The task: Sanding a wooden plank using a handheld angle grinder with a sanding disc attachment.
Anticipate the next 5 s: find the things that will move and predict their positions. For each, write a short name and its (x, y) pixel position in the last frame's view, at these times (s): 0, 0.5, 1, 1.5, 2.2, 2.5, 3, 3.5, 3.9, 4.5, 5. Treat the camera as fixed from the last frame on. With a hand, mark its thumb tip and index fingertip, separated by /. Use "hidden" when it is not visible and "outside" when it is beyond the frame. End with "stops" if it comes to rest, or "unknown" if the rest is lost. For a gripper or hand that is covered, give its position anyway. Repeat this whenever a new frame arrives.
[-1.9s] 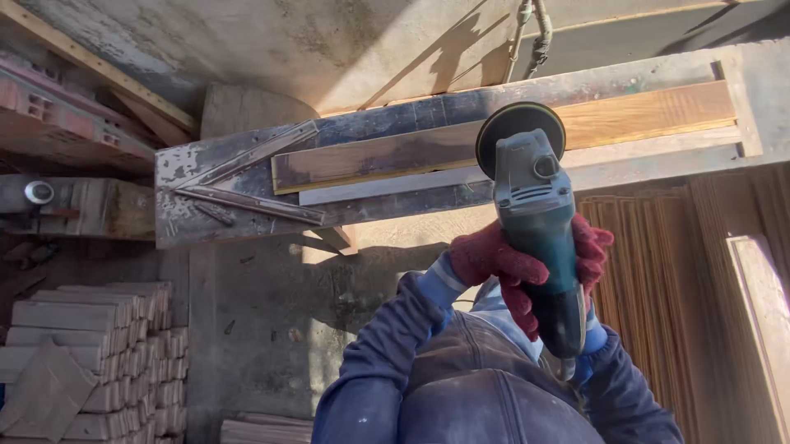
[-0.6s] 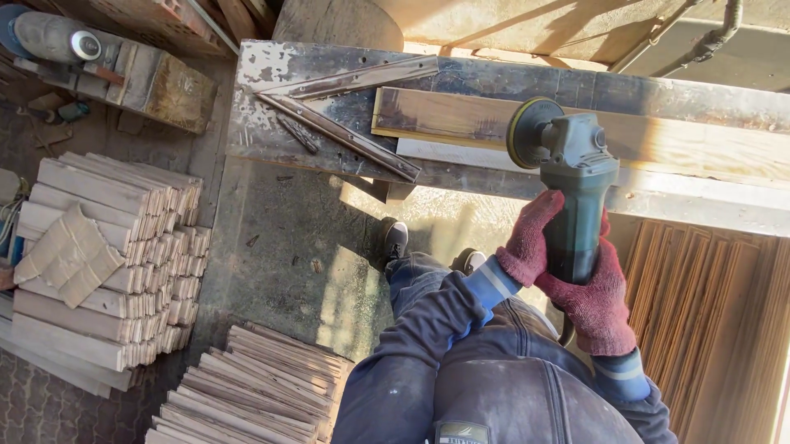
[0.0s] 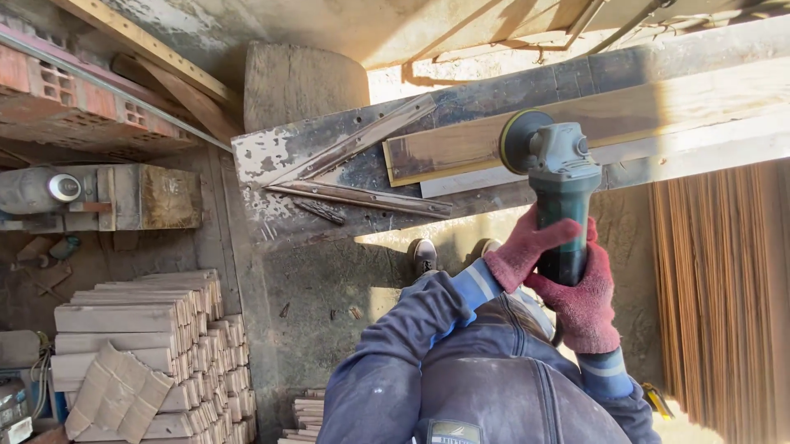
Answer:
teal angle grinder with sanding disc: (562, 191) (560, 183) (597, 152) (604, 142) (597, 145) (586, 146) (563, 146) (525, 154) (496, 158) (439, 165) (429, 161)
left hand: (592, 225)/(582, 201) (602, 232)/(573, 207) (627, 197)/(599, 182) (627, 192)/(600, 174) (621, 193)/(593, 178) (610, 192)/(583, 177) (591, 192)/(568, 177) (554, 197)/(533, 182) (530, 198)/(510, 184) (479, 197)/(461, 187) (472, 194)/(454, 182)
right hand: (523, 277)/(570, 248) (527, 250)/(554, 240) (573, 216)/(593, 204) (579, 200)/(599, 189) (571, 203)/(589, 192) (564, 206)/(579, 192) (540, 213)/(554, 198) (508, 215)/(517, 201) (482, 218)/(492, 204) (432, 233)/(441, 212) (424, 227)/(437, 208)

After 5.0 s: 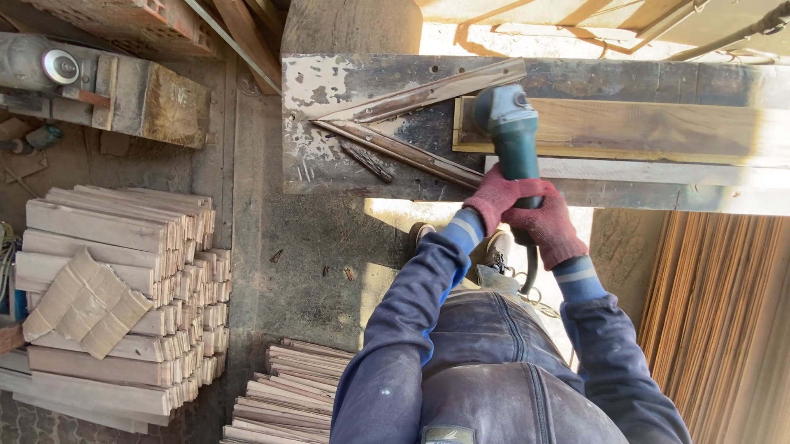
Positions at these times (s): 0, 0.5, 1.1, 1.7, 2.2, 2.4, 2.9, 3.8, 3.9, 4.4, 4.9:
teal angle grinder with sanding disc: (513, 139) (500, 142) (553, 138) (599, 146) (552, 142) (529, 147) (733, 152) (591, 142) (559, 140) (492, 147) (707, 163)
left hand: (549, 186)/(526, 168) (536, 182)/(513, 167) (575, 189)/(555, 168) (619, 200)/(595, 176) (577, 190)/(552, 170) (560, 187)/(535, 172) (739, 213)/(715, 182) (617, 195)/(590, 173) (591, 191)/(564, 171) (535, 188)/(508, 170) (716, 219)/(691, 192)
right hand: (496, 211)/(515, 193) (489, 219)/(511, 194) (526, 212)/(550, 194) (571, 216)/(593, 198) (537, 203)/(562, 179) (524, 219)/(545, 185) (697, 220)/(721, 204) (570, 220)/(592, 198) (543, 220)/(563, 199) (487, 220)/(506, 188) (663, 223)/(682, 215)

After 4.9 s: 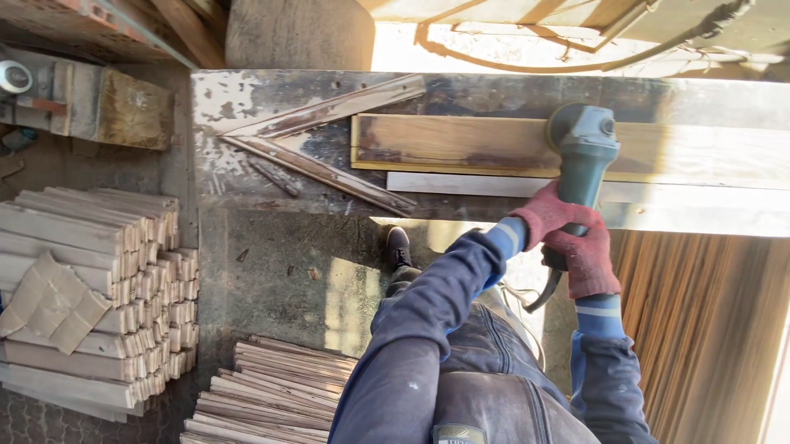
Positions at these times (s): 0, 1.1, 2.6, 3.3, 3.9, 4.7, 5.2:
teal angle grinder with sanding disc: (584, 164) (450, 149) (372, 139) (362, 157) (357, 158) (431, 152) (376, 153)
left hand: (597, 220)/(582, 191) (484, 196)/(467, 174) (417, 176)/(404, 160) (415, 191)/(403, 173) (404, 192)/(394, 177) (463, 199)/(452, 178) (418, 191)/(409, 175)
right hand: (539, 227)/(560, 217) (435, 230)/(455, 209) (363, 221)/(383, 189) (351, 242)/(374, 208) (355, 236)/(379, 192) (402, 231)/(429, 205) (361, 229)/(386, 193)

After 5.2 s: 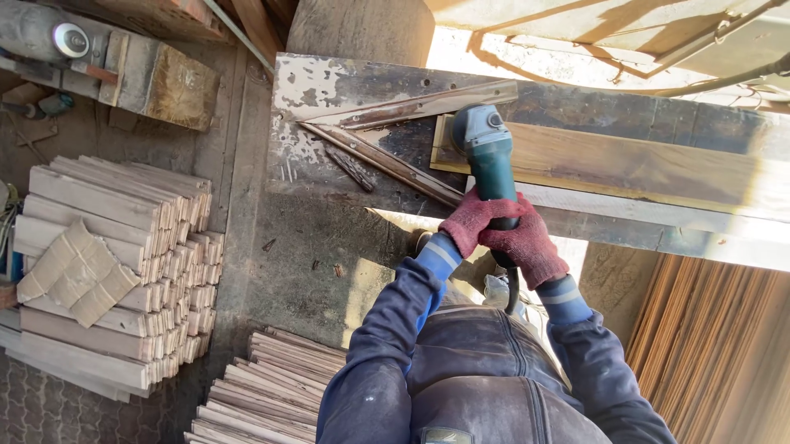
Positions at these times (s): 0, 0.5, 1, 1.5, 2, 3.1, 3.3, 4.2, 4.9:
teal angle grinder with sanding disc: (490, 159) (501, 166) (714, 206) (777, 222) (645, 192) (540, 193) (672, 218) (692, 243) (495, 201)
left hand: (526, 205)/(510, 187) (524, 209)/(507, 191) (712, 265)/(694, 235) (775, 278)/(750, 246) (657, 250)/(638, 222) (561, 209)/(545, 200) (691, 246)/(670, 232) (710, 266)/(683, 249) (528, 221)/(511, 208)
right hand: (467, 232)/(494, 200) (478, 239)/(514, 197) (662, 259)/(686, 247) (719, 272)/(744, 264) (602, 256)/(623, 244) (520, 262)/(544, 236) (627, 280)/(656, 263) (636, 303)/(669, 294) (474, 277)/(503, 245)

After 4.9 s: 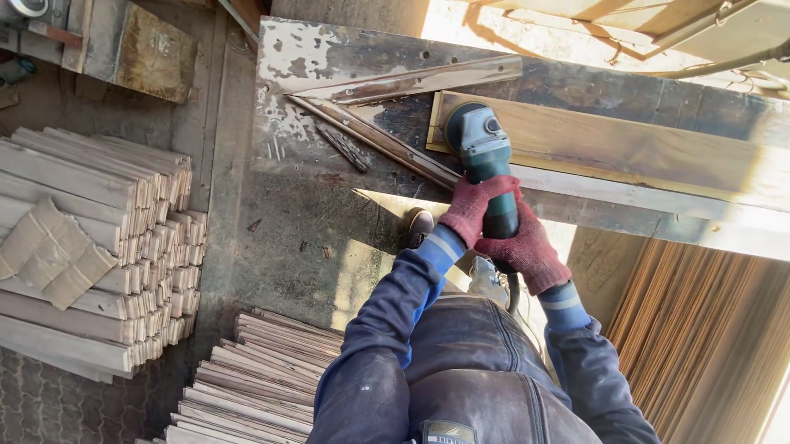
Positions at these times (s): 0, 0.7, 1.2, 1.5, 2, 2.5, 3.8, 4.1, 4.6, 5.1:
teal angle grinder with sanding disc: (488, 164) (612, 176) (501, 143) (492, 139) (494, 138) (494, 134) outside (786, 186) (626, 165) (504, 153)
left hand: (522, 184)/(505, 172) (641, 200)/(621, 192) (535, 160)/(516, 153) (526, 157)/(508, 149) (529, 156)/(511, 148) (524, 150)/(506, 143) outside outside/(771, 196) (651, 187)/(630, 178) (540, 171)/(521, 160)
right hand: (467, 245)/(497, 211) (559, 252)/(592, 237) (482, 227)/(510, 191) (481, 226)/(509, 188) (482, 223)/(507, 187) (474, 219)/(501, 188) (766, 247)/outside (725, 243)/(754, 237) (573, 240)/(605, 223) (480, 238)/(508, 209)

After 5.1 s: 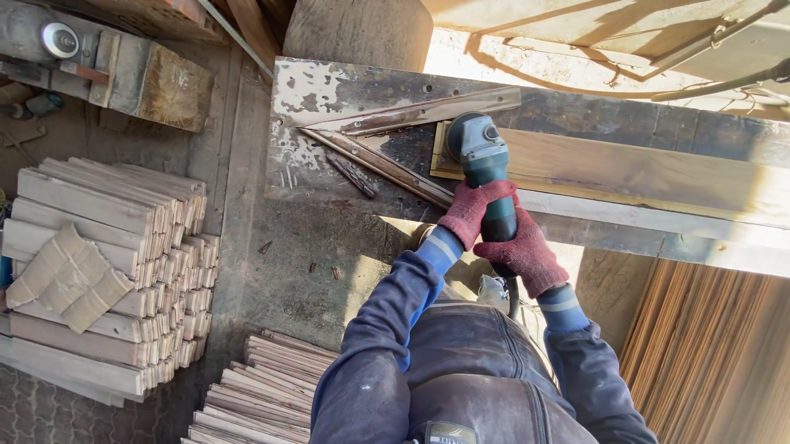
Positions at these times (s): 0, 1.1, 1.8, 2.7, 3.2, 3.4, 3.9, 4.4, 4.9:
teal angle grinder with sanding disc: (486, 170) outside (698, 216) (464, 205) (635, 221) (712, 234) (748, 237) (708, 222) (731, 219)
left hand: (521, 188)/(503, 177) outside (732, 243)/(693, 227) (500, 219)/(480, 208) (669, 252)/(644, 233) (736, 264)/(713, 242) (784, 269)/(755, 247) (739, 253)/(714, 233) (761, 247)/(726, 229)
right hand: (466, 254)/(492, 224) (764, 286)/outside (643, 282)/(674, 268) (451, 287)/(476, 238) (594, 293)/(620, 271) (661, 298)/(693, 284) (687, 301)/(720, 287) (662, 294)/(688, 274) (672, 287)/(704, 272)

